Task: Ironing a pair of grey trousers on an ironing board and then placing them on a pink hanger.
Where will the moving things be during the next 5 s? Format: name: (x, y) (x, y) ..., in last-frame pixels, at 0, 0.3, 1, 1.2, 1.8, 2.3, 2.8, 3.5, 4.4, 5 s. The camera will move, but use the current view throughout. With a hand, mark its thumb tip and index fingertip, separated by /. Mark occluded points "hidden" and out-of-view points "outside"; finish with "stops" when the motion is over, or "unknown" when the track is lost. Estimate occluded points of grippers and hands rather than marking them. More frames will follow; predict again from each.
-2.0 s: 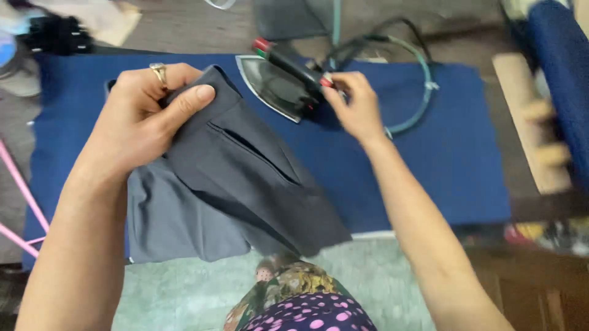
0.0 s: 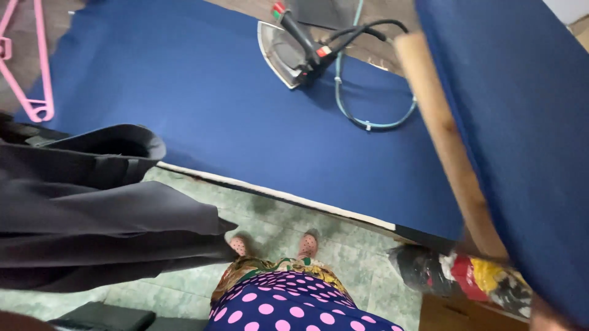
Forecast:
grey trousers: hidden outside hidden hidden (224, 210) (277, 123) (230, 66) (246, 87) (238, 37) (229, 34)
blue padded sleeve board with wooden base: hidden (323, 83) (204, 63) outside stops

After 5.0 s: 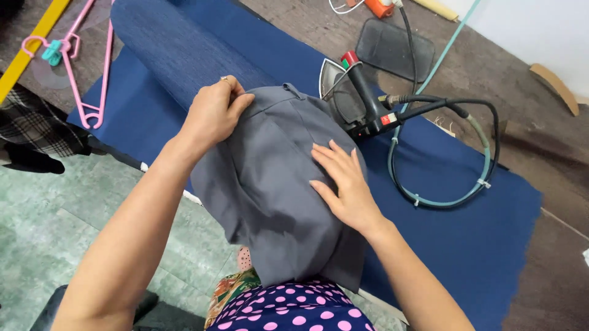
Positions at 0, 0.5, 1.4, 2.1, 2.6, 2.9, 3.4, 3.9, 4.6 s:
grey trousers: (281, 188) (290, 181) (284, 181) (287, 176) (289, 180) (278, 166) (278, 166) (278, 166) (230, 212)
steam iron: (357, 97) (357, 97) (357, 97) (357, 97) (357, 97) (357, 97) (357, 97) (357, 100) (408, 201)
left hand: (251, 95)/(242, 99) (265, 81)/(253, 89) (255, 94)/(246, 99) (267, 93)/(250, 94) (260, 98)/(243, 90) (301, 144)/(295, 131) (342, 200)/(339, 157) (284, 108)/(289, 84) (245, 105)/(226, 110)
right hand: (312, 182)/(308, 153) (301, 153)/(312, 161) (321, 117)/(323, 127) (277, 71)/(300, 79) (343, 159)/(335, 131) (318, 188)/(316, 154) (373, 97)/(383, 79) (347, 73)/(352, 86) (407, 178)/(414, 189)

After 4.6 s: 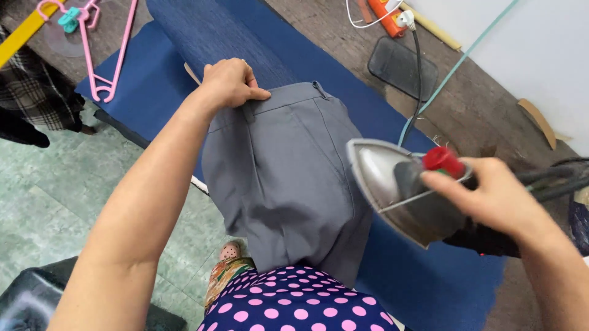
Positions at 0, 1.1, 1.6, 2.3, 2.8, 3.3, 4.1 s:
grey trousers: (285, 179) (246, 186) (244, 198) (245, 136) (294, 128) (293, 214) (222, 269)
steam iron: (423, 198) (390, 244) (386, 212) (402, 75) (383, 78) stops
blue padded sleeve board with wooden base: (225, 41) (225, 41) (225, 41) (225, 41) (225, 41) (225, 41) (274, 110)
left hand: (269, 95)/(251, 97) (269, 96)/(252, 97) (270, 95)/(253, 96) (271, 89)/(253, 91) (279, 89)/(262, 90) (362, 155)/(341, 138) outside/(230, 315)
right hand: (426, 176)/(429, 188) (393, 237)/(403, 238) (393, 182)/(428, 201) (404, 42)/(415, 57) (385, 47)/(395, 52) (359, 78)/(349, 86) (298, 69)/(309, 87)

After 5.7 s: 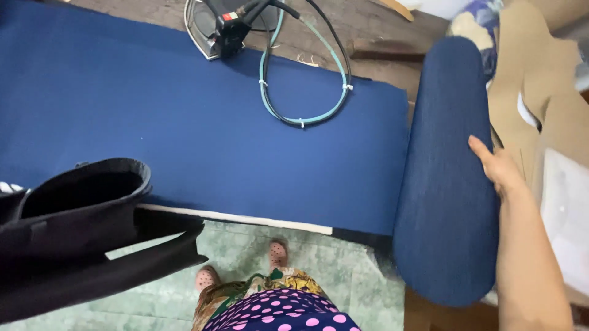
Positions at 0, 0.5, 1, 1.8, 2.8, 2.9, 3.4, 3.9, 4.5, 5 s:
grey trousers: hidden hidden outside outside (92, 123) (84, 104) (135, 127) (151, 133) (137, 129) (135, 130)
blue padded sleeve board with wooden base: (449, 170) (461, 165) (452, 183) stops
right hand: (471, 136)/(477, 145) (486, 132)/(491, 141) (237, 253)/(231, 237) (190, 266)/(197, 282) outside outside (210, 72)/(214, 65) (270, 213)/(280, 213) (258, 203)/(265, 203) (260, 168)/(259, 168)

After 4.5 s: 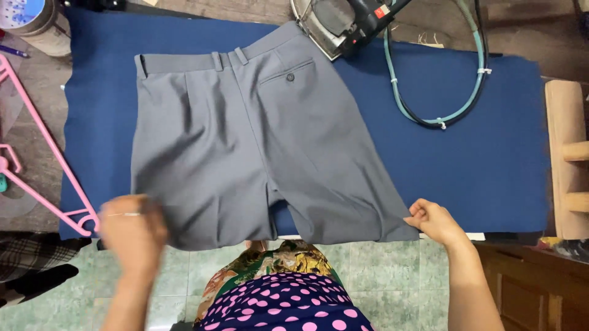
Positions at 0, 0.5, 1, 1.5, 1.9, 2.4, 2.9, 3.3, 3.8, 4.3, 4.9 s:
grey trousers: (262, 152) (260, 152) (257, 152) (253, 150) (256, 150) (252, 138) (249, 139) (247, 141) (252, 147) (252, 145) (236, 132)
steam iron: (339, 20) (339, 20) (340, 10) (351, 7) (356, 155) (318, 175) (307, 151) (302, 174) (346, 245) (309, 248) (202, 206)
left hand: (154, 216)/(155, 218) (303, 241)/(296, 244) (159, 205)/(129, 208) (121, 177)/(107, 154) (261, 63)/(243, 47) (272, 25)/(253, 18) (273, 23)/(255, 17) (273, 24)/(256, 16) (268, 25)/(251, 19) (206, 34)/(193, 32) (193, 13)/(180, 8)
right hand: (404, 217)/(411, 216) (398, 178)/(397, 179) outside outside (350, 133)/(362, 148) (300, 150)/(317, 174) (291, 130)/(309, 151) (281, 160)/(303, 176) (328, 228)/(343, 251) (298, 237)/(309, 268) (183, 178)/(187, 211)

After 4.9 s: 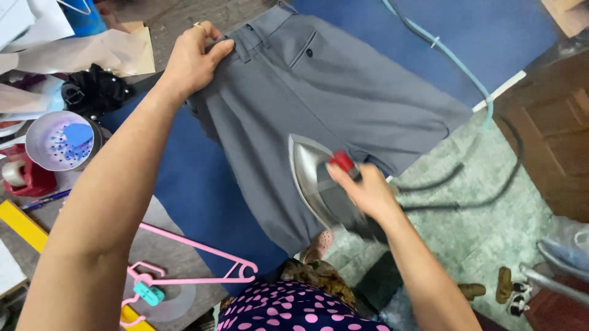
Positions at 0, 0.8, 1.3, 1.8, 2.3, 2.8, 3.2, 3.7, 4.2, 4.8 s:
grey trousers: (308, 120) (313, 127) (315, 125) (312, 126) (307, 131) (303, 139) (323, 127) (329, 112) (326, 107) (337, 110)
steam iron: (333, 188) (359, 206) (348, 233) (339, 208) (343, 217) (416, 69) (410, 62) outside outside outside
left hand: (232, 41)/(218, 44) (227, 38)/(213, 42) (226, 43)/(211, 49) (215, 88)/(206, 86) (206, 72)/(199, 76) (282, 26)/(264, 24) outside/(271, 1) (308, 10)/(297, 29) (317, 21)/(313, 22) (331, 13)/(327, 16)
right hand: (331, 166)/(351, 187) (353, 196)/(364, 214) (341, 226)/(361, 238) (327, 192)/(346, 215) (324, 221)/(353, 211) (409, 53)/(429, 68) (405, 29)/(422, 39) outside outside outside

